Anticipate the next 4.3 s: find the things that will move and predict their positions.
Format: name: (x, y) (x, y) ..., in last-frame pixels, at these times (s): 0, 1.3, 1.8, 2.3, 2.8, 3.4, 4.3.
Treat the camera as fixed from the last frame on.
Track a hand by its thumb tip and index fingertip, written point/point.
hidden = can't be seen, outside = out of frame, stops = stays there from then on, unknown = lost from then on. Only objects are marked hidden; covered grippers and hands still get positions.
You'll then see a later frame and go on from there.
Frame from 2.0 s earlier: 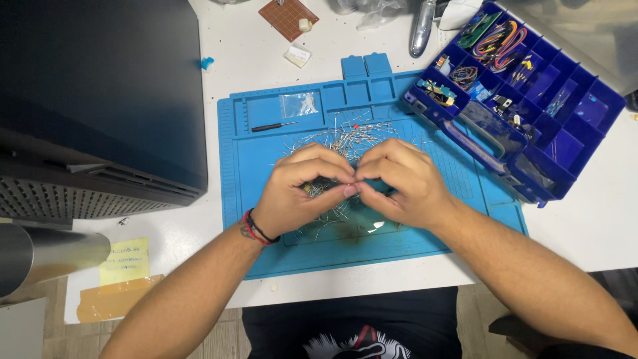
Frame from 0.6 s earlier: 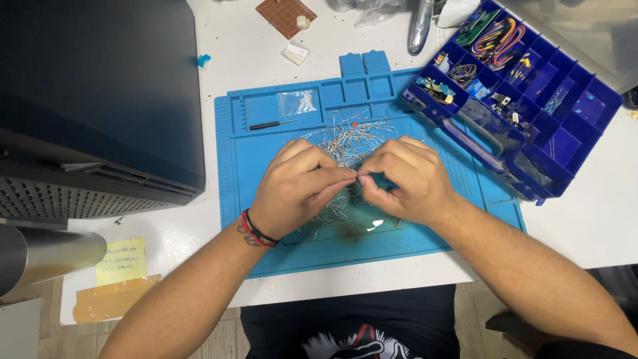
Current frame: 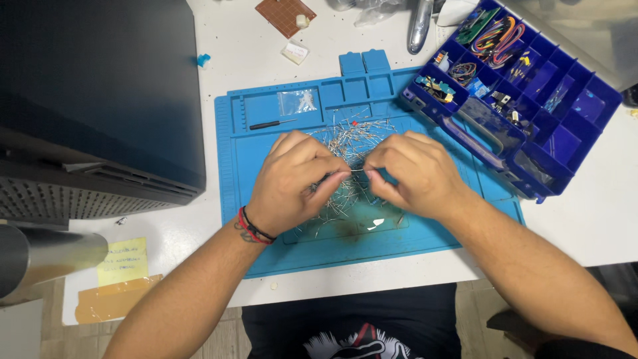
small resistor with thin wire leads: (357, 171) (357, 170) (355, 174) (418, 135) hidden hidden hidden
left hand: (346, 171)/(348, 168) (345, 169)/(345, 169) (346, 171)/(348, 171) (345, 168)/(345, 150) (344, 164)/(344, 155) (332, 155)/(334, 147) (331, 147)/(334, 136)
right hand: (363, 168)/(370, 169) (363, 168)/(369, 160) (362, 167)/(364, 171) (444, 118)/(430, 128) (582, 70)/(583, 39) (394, 149)/(402, 130) (393, 149)/(408, 153)

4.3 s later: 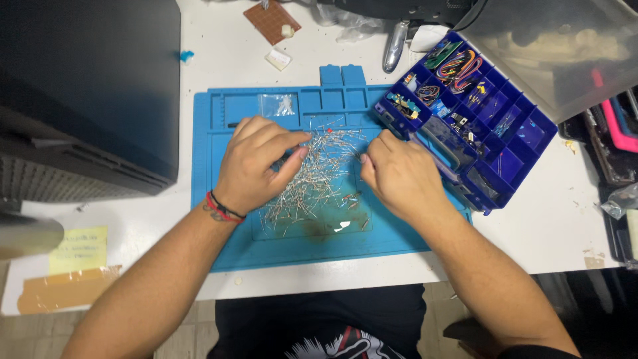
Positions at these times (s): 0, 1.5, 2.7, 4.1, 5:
pair of yellow capacitors with wire leads: hidden hidden (277, 180) (286, 164) (314, 161)
left hand: (305, 148)/(309, 138) (285, 146)/(306, 130) (261, 182)/(270, 174) (275, 158)/(282, 156) (311, 174)/(317, 159)
right hand: (363, 158)/(376, 163) (326, 186)/(316, 169) (308, 189)/(303, 178) (322, 173)/(316, 162) (326, 164)/(324, 156)

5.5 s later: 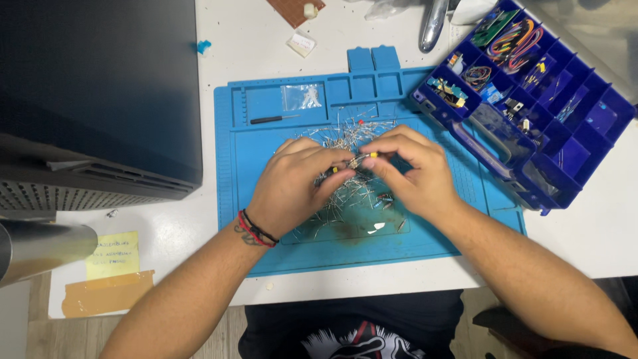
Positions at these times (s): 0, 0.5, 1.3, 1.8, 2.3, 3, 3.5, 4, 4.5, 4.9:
pair of yellow capacitors with wire leads: (355, 162) (355, 165) (363, 164) (363, 166) (363, 167) (362, 167) (366, 171) (630, 75) (575, 81) (554, 84)
left hand: (345, 172)/(353, 157) (347, 173)/(355, 163) (347, 173)/(357, 168) (350, 176)/(359, 171) (350, 177)/(367, 170) (355, 176)/(365, 174) (357, 185)/(368, 181) (366, 186)/(369, 166) stops
right hand: (364, 160)/(364, 151) (361, 166)/(362, 159) (366, 168)/(364, 152) (365, 169)/(364, 144) (364, 167)/(364, 168) (365, 169)/(362, 147) (362, 175)/(362, 170) outside (589, 69)/(611, 61) outside

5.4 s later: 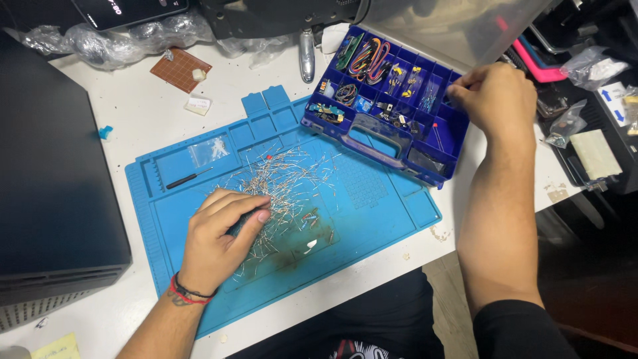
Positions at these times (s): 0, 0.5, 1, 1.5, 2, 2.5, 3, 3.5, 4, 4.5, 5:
small blue capacitor: hidden hidden hidden hidden hidden hidden hidden (297, 220) (302, 222) (303, 208) (309, 210)
left hand: (268, 213)/(271, 203) (269, 215)/(271, 204) (268, 214)/(271, 204) (269, 217)/(271, 206) (268, 215)/(269, 205) (268, 215)/(269, 206) (256, 211)/(258, 204) (249, 209)/(254, 202) (265, 219)/(269, 214) (313, 250)/(313, 250) (310, 250)/(307, 252)
right hand: (450, 92)/(457, 90) (456, 93)/(456, 93) (447, 89)/(459, 91) (445, 97)/(457, 102) (453, 63)/(461, 61) (432, 71)/(423, 67) (463, 45)/(474, 15) (303, 223)/(299, 213) (304, 229)/(307, 220) (306, 212)/(305, 207) (312, 212)/(313, 207)

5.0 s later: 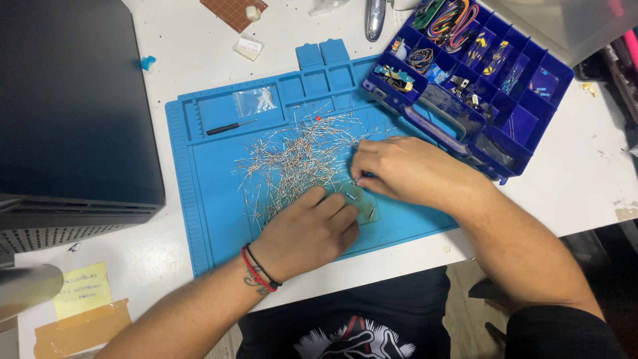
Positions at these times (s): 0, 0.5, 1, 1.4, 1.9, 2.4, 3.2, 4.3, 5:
small blue capacitor: (356, 182) (354, 194) (354, 198) (359, 193) (410, 175) (556, 89) hidden hidden hidden
small blue capacitor: hidden hidden hidden hidden hidden hidden hidden (335, 179) (343, 211)
left hand: (355, 224)/(349, 226) (322, 182)/(314, 184) (325, 184)/(319, 187) (357, 207)/(348, 194) (366, 224)/(369, 199) (367, 229)/(364, 208) (319, 175)/(323, 166) (328, 183)/(331, 175) (338, 221)/(338, 213)
right hand: (359, 184)/(361, 180) (361, 198)/(362, 194) (354, 205)/(354, 198) (366, 198)/(358, 184) (417, 178)/(416, 178) (571, 90)/(570, 86) (345, 190)/(351, 180) (340, 180)/(335, 174) (342, 211)/(343, 205)

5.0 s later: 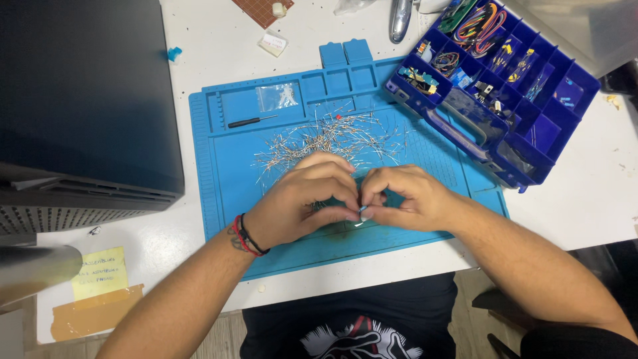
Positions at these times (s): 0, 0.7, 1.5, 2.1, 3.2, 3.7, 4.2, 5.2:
small blue capacitor: (363, 210) (361, 215) hidden hidden (356, 186) stops
left hand: (358, 219)/(359, 212) (360, 223)/(357, 216) (340, 184)/(342, 174) (335, 200)/(342, 178) (350, 196)/(350, 183) (352, 194)/(353, 188) (350, 186)/(356, 182) (351, 186)/(355, 182)
right hand: (361, 210)/(363, 205) (358, 216)/(359, 213) (350, 203)/(354, 206) (352, 204)/(359, 205) (362, 189)/(360, 183) (362, 189)/(362, 180) (362, 185)/(363, 185) (361, 182)/(357, 183)

